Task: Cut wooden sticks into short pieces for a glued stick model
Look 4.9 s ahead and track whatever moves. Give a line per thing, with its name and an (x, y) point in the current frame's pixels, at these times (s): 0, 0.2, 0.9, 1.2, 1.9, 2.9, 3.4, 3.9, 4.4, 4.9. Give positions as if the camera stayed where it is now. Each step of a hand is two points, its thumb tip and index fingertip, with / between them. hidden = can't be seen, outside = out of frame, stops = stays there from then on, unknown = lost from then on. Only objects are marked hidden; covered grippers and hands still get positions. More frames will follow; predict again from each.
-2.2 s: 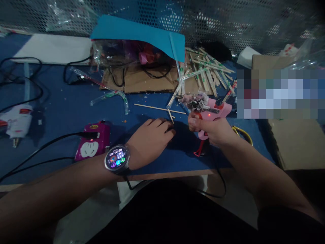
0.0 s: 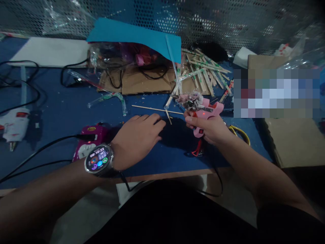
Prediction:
left hand: (158, 135)/(161, 128) (158, 135)/(158, 132) (161, 137)/(163, 137) (161, 138)/(167, 139) (164, 135)/(173, 121) (171, 142)/(179, 128) (173, 144)/(179, 131) (172, 145)/(179, 134) (172, 144)/(182, 132) (171, 144)/(176, 137)

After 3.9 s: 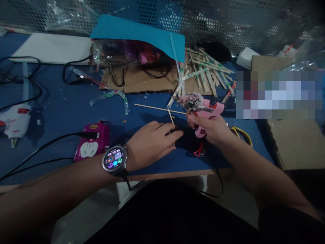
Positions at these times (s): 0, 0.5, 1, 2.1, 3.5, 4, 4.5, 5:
left hand: (174, 144)/(181, 134) (174, 144)/(184, 132) (173, 144)/(178, 136) (174, 144)/(180, 136) (175, 146)/(180, 136) (174, 146)/(178, 140) (173, 144)/(181, 136) (175, 148)/(179, 136)

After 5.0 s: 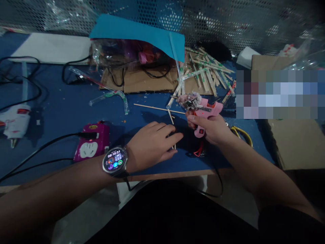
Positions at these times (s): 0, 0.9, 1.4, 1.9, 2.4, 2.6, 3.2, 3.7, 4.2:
pink hot glue gun: (203, 110) (202, 110) (202, 110) (201, 111) (199, 111) (198, 113) (198, 115) (197, 115) (201, 111)
left hand: (175, 148)/(180, 136) (179, 149)/(182, 139) (176, 147)/(180, 138) (180, 147)/(185, 138) (181, 147)/(186, 138) (181, 147)/(186, 139) (182, 151)/(186, 141) (182, 150)/(187, 140) (172, 143)/(175, 135)
right hand: (185, 117)/(190, 117) (185, 117)/(189, 118) (185, 118)/(189, 117) (185, 117)/(188, 118) (184, 120)/(185, 118) (182, 132)/(184, 123) (184, 134)/(184, 124) (183, 135)/(183, 124) (180, 127)/(187, 120)

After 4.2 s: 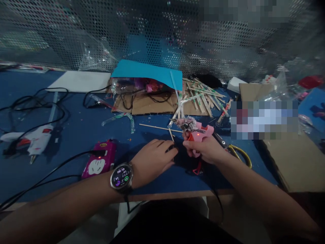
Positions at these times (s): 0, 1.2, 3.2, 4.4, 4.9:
pink hot glue gun: (197, 131) (187, 126) (129, 128) stops
short wooden stick piece: hidden hidden hidden (164, 143) (154, 134)
left hand: (172, 161)/(175, 152) (169, 154)/(175, 150) (175, 170)/(176, 172) (169, 159)/(163, 159) (163, 153)/(164, 155)
right hand: (180, 146)/(186, 139) (180, 141)/(183, 135) (141, 134)/(143, 123) (180, 133)/(180, 131) (176, 142)/(167, 137)

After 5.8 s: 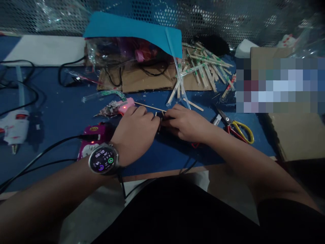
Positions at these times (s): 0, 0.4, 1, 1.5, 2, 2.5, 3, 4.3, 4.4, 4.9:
long thin wooden stick: (158, 109) (158, 109) (158, 109) (158, 109) (158, 109) (158, 109) (158, 109) (163, 110) (163, 109) (168, 109)
short wooden stick piece: (163, 115) (164, 117) (165, 119) (163, 119) (163, 122) (161, 123) stops
short wooden stick piece: (158, 127) (160, 124) (162, 120) (162, 121) stops
left hand: (155, 125)/(153, 129) (157, 128)/(157, 121) (156, 129)/(153, 129) (158, 129)/(154, 132) (157, 128)/(155, 118) (157, 128)/(156, 117) (157, 127)/(155, 119) (156, 125)/(159, 111) stops
right hand: (167, 127)/(160, 126) (164, 131)/(162, 123) (163, 127)/(164, 125) (165, 128)/(165, 128) (165, 129)/(165, 123) (167, 129)/(161, 114) (165, 129)/(163, 120) (180, 114)/(180, 115) (180, 114)/(180, 115) (183, 113)/(184, 115)

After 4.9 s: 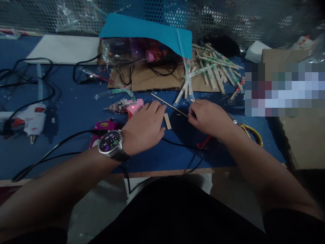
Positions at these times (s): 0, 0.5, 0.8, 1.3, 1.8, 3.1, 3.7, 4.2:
long thin wooden stick: (174, 108) (176, 109) (175, 109) (179, 110) (173, 109) (167, 105) (177, 87) (178, 103)
left hand: (163, 125)/(166, 110) (163, 126)/(166, 111) (167, 129)/(168, 110) (168, 132)/(168, 109) (170, 131)/(176, 105) (165, 112)/(174, 107) (168, 124)/(177, 90) (167, 129)/(168, 111)
right hand: (190, 114)/(190, 115) (189, 116)/(190, 117) (187, 118)/(190, 118) (190, 119)/(191, 119) (187, 124)/(190, 126) (179, 124)/(179, 125) (180, 115)/(183, 118) (179, 118)/(177, 116)

